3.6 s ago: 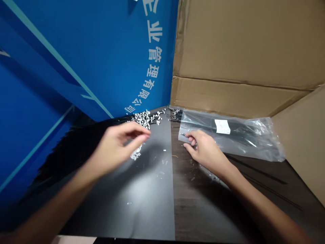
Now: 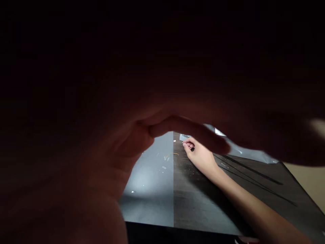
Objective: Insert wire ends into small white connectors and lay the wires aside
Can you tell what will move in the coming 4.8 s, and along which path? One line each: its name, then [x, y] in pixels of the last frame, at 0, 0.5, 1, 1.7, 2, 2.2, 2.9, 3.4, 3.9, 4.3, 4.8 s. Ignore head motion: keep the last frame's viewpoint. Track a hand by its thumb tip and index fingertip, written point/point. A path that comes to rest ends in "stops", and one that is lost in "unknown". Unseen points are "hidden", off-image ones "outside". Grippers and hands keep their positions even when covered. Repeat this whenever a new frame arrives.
thin black wire: hidden [234, 177] [222, 174] [207, 169] [206, 171] [210, 173] [214, 172] [212, 175] stops
small white connector: hidden [171, 150] [171, 152] [167, 156] [166, 156] [166, 157] [167, 158] [167, 157] [167, 156] [168, 157] [168, 159]
right hand: [186, 145]/[183, 146] [187, 144]/[183, 145] [175, 151]/[172, 151] [171, 159]/[169, 161] [173, 161]/[167, 163] [175, 164]/[168, 163] [171, 162]/[169, 165] [170, 162]/[171, 164] [171, 161]/[171, 162] [169, 166]/[171, 165] [168, 166]/[171, 166]

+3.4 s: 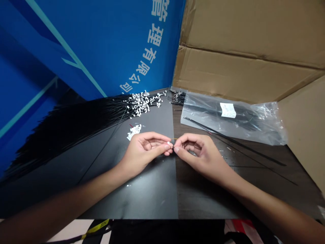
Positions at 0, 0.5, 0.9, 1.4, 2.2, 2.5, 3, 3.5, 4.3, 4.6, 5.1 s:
small white connector: [169, 144] [168, 143] [170, 145] [171, 146] [172, 148] [172, 149] [173, 150] [173, 150] [172, 147] [173, 150] [173, 150]
left hand: [173, 148]/[171, 142] [173, 144]/[168, 141] [174, 147]/[171, 144] [174, 147]/[172, 144] [175, 152]/[173, 148] [176, 153]/[174, 149] [175, 153]/[175, 151] [175, 155]/[176, 152] [175, 153]/[174, 150] stops
right hand: [173, 150]/[174, 153] [175, 149]/[175, 151] [172, 155]/[174, 154] [170, 156]/[174, 156] [174, 156]/[175, 158] [175, 158]/[176, 159] [175, 160]/[177, 160] [176, 157]/[177, 158] [174, 156]/[176, 157] [171, 159]/[177, 160] [168, 159]/[178, 160]

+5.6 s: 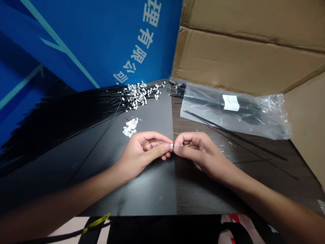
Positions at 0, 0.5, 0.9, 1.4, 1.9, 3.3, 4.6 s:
thin black wire: [234, 163] [232, 164] [239, 167] [241, 168] [229, 163] [227, 162] [229, 166]
small white connector: [172, 145] [169, 145] [165, 143] [170, 148] [169, 146] [169, 144] [172, 146]
left hand: [175, 147]/[173, 145] [170, 147]/[170, 146] [166, 142]/[164, 146] [171, 150]/[172, 150] [172, 146]/[170, 149] [175, 145]/[172, 141] [173, 148]/[177, 145]
right hand: [167, 153]/[177, 158] [168, 154]/[175, 157] [169, 151]/[174, 157] [168, 152]/[176, 157] [174, 150]/[171, 154] [168, 156]/[176, 154] [167, 153]/[176, 158]

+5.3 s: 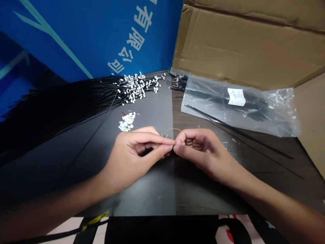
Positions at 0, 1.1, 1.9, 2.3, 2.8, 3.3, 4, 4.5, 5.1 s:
thin black wire: [244, 171] [222, 166] hidden hidden hidden hidden hidden [196, 153] [194, 152]
left hand: [172, 148]/[178, 146] [171, 149]/[177, 146] [170, 146]/[179, 137] [169, 146]/[180, 144] [174, 151]/[175, 143] [172, 151]/[179, 144] [172, 150]/[180, 145] [169, 149]/[178, 148] [171, 150]/[178, 150]
right hand: [165, 154]/[179, 158] [164, 157]/[176, 160] [166, 155]/[173, 156] [166, 153]/[177, 155] [165, 157]/[179, 159] [167, 155]/[182, 158] [166, 154]/[181, 158] [172, 157]/[178, 157] [166, 159]/[177, 159]

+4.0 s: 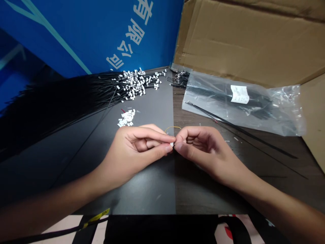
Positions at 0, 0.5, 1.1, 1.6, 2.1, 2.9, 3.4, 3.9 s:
thin black wire: hidden [198, 153] [195, 151] [197, 148] [200, 149] [247, 148] hidden hidden
small white connector: [172, 144] [172, 146] [172, 148] [172, 143] [172, 145] [163, 126] [112, 48] outside
left hand: [173, 149]/[181, 144] [169, 148]/[179, 147] [172, 149]/[179, 149] [171, 144]/[178, 137] [179, 149]/[175, 142] [174, 134]/[169, 130] unknown
right hand: [166, 153]/[182, 157] [172, 156]/[179, 157] [166, 158]/[178, 158] [166, 154]/[176, 156] [166, 156]/[174, 157] [179, 126]/[175, 129] [205, 110]/[198, 108] [211, 103]/[204, 99]

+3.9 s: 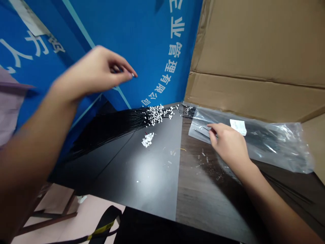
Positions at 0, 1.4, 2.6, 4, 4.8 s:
thin black wire: [259, 173] [249, 170] [225, 178] [234, 182] [232, 176]
small white connector: hidden [152, 134] [168, 152] [164, 144] [173, 160]
left hand: [134, 77]/[135, 76] [150, 144]/[151, 148] [170, 156]/[171, 152] [166, 148]/[165, 144] [175, 163]/[175, 162]
right hand: [212, 132]/[208, 128] [198, 137]/[195, 138] [171, 162]/[171, 164] [180, 154]/[179, 156] [179, 161]/[174, 161]

